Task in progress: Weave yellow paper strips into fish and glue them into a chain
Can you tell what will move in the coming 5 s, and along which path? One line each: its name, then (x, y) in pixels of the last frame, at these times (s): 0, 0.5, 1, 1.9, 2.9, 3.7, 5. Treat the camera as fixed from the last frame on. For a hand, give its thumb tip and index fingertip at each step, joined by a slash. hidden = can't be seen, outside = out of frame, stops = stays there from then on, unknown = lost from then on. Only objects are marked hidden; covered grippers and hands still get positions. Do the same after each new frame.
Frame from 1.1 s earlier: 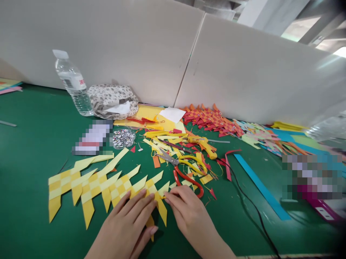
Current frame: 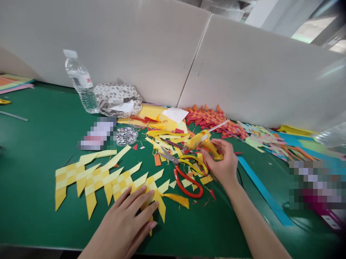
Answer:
yellow hot glue gun: (202, 140) (177, 166) (174, 167) stops
right hand: (203, 151)/(213, 141) (188, 171)/(189, 167) (189, 171)/(188, 171) (190, 172)/(190, 175) (188, 174)/(192, 176) (189, 174)/(194, 176) (188, 177)/(191, 182)

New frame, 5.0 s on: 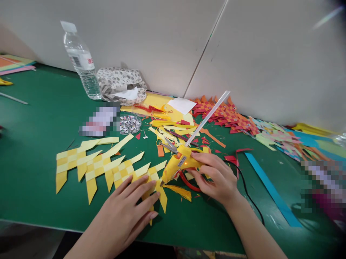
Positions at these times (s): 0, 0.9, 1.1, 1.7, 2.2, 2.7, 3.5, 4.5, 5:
yellow hot glue gun: (181, 160) (181, 160) (182, 159) (180, 159) (179, 161) (182, 159) (195, 143) (204, 139) (212, 137)
left hand: (151, 210)/(162, 196) (150, 211)/(162, 196) (150, 211)/(162, 196) (151, 210)/(163, 196) (151, 210)/(162, 196) (151, 210)/(162, 197) (145, 196)/(148, 188) (141, 114)/(131, 116) (141, 176)/(149, 166)
right hand: (193, 170)/(196, 175) (193, 170)/(198, 175) (195, 169)/(200, 173) (193, 170)/(198, 175) (192, 170)/(197, 176) (193, 169)/(199, 175) (196, 158)/(212, 158) (202, 152)/(219, 154) (207, 148)/(225, 150)

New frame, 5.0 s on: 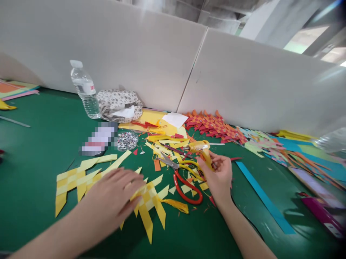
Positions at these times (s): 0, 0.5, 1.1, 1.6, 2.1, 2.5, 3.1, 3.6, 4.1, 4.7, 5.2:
yellow hot glue gun: (202, 150) (195, 160) (202, 157) (201, 155) (198, 155) (199, 156) (193, 159) (202, 154) (221, 148) (207, 152) (159, 182)
yellow woven paper fish chain: (111, 189) (111, 189) (111, 189) (111, 189) (111, 189) (111, 189) (111, 189) (110, 188) (131, 198) (162, 196) (161, 202)
yellow tassel: (177, 205) (177, 205) (177, 205) (177, 205) (177, 205) (177, 205) (177, 205) (177, 205) (201, 214) (228, 218) (225, 219)
left hand: (138, 192)/(146, 181) (108, 220)/(124, 218) (144, 176)/(135, 178) (145, 154)/(145, 160) (145, 149)/(145, 147) (155, 161)/(152, 159) (142, 153)/(143, 154) (128, 221)/(143, 206) (163, 252)/(166, 221) (179, 229)/(188, 214) (122, 183)/(118, 178)
right hand: (198, 160)/(214, 161) (192, 166)/(198, 156) (198, 161)/(205, 153) (196, 163)/(210, 150) (196, 162)/(215, 148) (196, 163)/(214, 149) (184, 174)/(206, 149) (199, 167)/(215, 147) (209, 160)/(237, 146) (201, 164)/(227, 138) (161, 194)/(177, 166)

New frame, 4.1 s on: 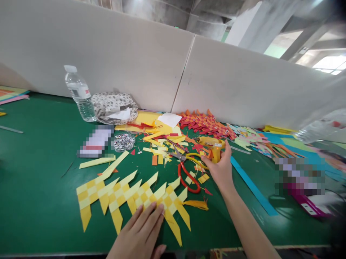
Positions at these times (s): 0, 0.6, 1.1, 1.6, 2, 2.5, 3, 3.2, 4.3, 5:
yellow hot glue gun: (212, 144) (199, 147) (157, 176) (159, 174) (143, 172) (147, 161) (144, 164) (133, 172) (129, 172) (130, 173)
yellow woven paper fish chain: (132, 195) (160, 190) (160, 195) (155, 192) stops
yellow tassel: (197, 204) (220, 205) (218, 205) stops
left hand: (164, 240)/(165, 213) (178, 217)/(184, 204) (123, 182)/(118, 178) (113, 165)/(113, 168) (122, 135)/(119, 146) (124, 177)/(137, 165) (124, 147)/(128, 141) (124, 146)/(129, 140) (118, 137)/(129, 142) (121, 145)/(129, 139)
right hand: (203, 155)/(226, 141) (194, 159)/(216, 134) (160, 187)/(173, 161) (163, 184)/(174, 164) (152, 183)/(160, 158) (142, 173)/(166, 149) (145, 176)/(160, 150) (140, 182)/(141, 158) (140, 180)/(137, 158) (142, 182)/(137, 158)

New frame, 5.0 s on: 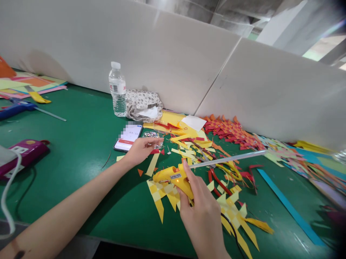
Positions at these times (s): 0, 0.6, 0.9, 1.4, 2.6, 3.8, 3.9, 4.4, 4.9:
yellow hot glue gun: (175, 177) (178, 175) (180, 174) (182, 173) (213, 162) (193, 159) (194, 159) (198, 158) (201, 159)
yellow string loop: hidden hidden hidden hidden (152, 134) (174, 177) (175, 177) stops
left hand: (157, 145)/(164, 140) (161, 142)/(161, 143) (161, 143)/(161, 144) (159, 143)/(160, 141) (160, 136)/(154, 143) (178, 189)/(171, 171) (178, 190)/(171, 172) (178, 186)/(170, 171) (170, 165)/(167, 161)
right hand: (186, 188)/(184, 164) (184, 186)/(188, 162) (183, 185)/(192, 162) (185, 185)/(200, 160) (203, 174)/(229, 158) (182, 174)/(203, 155) (181, 174)/(203, 155) (185, 173)/(207, 153) (188, 173)/(210, 154)

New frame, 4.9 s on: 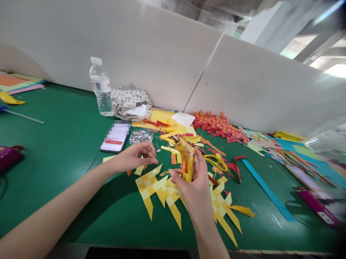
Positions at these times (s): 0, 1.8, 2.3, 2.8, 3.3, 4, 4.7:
yellow hot glue gun: (187, 153) (190, 158) stops
yellow string loop: (164, 173) (134, 178) (130, 180) (130, 181) (132, 182) stops
left hand: (157, 161)/(155, 158) (130, 180)/(135, 180) (128, 181)/(134, 178) (128, 182)/(131, 178) (131, 180)/(130, 180) (131, 182)/(132, 180) (130, 179)/(128, 185)
right hand: (174, 168)/(195, 148) (182, 174)/(204, 152) (182, 174)/(204, 152) (182, 173)/(204, 152) (183, 174)/(204, 151) (185, 175)/(206, 151) (186, 176)/(207, 151)

